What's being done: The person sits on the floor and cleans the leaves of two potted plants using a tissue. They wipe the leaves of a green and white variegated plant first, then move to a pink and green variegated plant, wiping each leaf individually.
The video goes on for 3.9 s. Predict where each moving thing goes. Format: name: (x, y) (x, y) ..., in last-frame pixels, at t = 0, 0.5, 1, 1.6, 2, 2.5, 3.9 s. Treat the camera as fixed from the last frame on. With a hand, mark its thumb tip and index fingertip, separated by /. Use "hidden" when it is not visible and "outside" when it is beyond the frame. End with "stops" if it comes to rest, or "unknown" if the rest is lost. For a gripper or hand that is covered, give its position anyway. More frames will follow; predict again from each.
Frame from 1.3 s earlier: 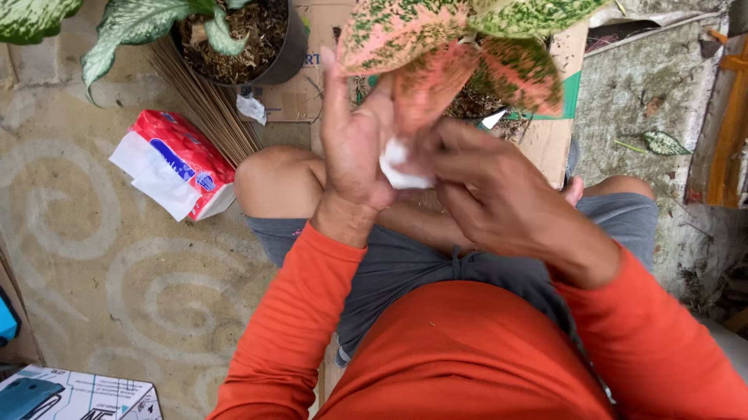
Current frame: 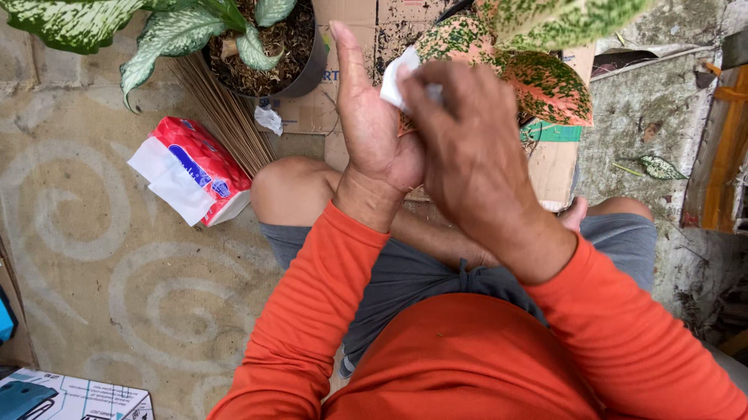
white tissue: (401, 79) (447, 17) (654, 184) (746, 130) (647, 162) (639, 115) (434, 215)
pink and green potted plant: (503, 56) (503, 56) (503, 56) (490, 59) (462, 62) (470, 58) (470, 58)
left hand: (331, 49)/(431, 57) (317, 22)/outside (264, 52)/(346, 28) (434, 126)/(431, 115) (403, 40)/(404, 39) (412, 164)/(445, 155) (368, 80)/(455, 64)
right hand: (432, 125)/(411, 89) (484, 42)/(463, 8) (625, 197)/(592, 157) (740, 165)/(738, 134) (657, 183)/(645, 149) (649, 139)/(638, 107) (476, 220)/(443, 205)

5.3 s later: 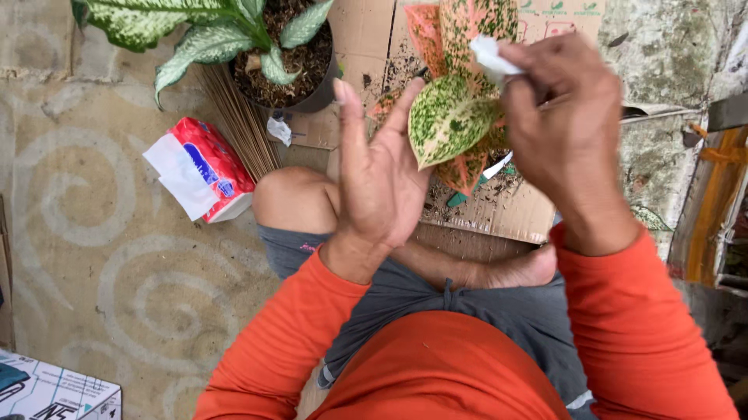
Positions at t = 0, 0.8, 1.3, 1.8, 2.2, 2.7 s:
white tissue: (493, 57) (394, 195) (512, 52) (558, 92) (581, 112) (532, 142)
left hand: (330, 101)/(426, 82) (333, 99)/(449, 98) outside outside (392, 180)/(394, 167) (426, 155)/(431, 148)
right hand: (527, 76)/(512, 63) (442, 222)/(406, 194) (558, 58)/(529, 55) outside (594, 99)/(592, 82) (540, 130)/(537, 96)

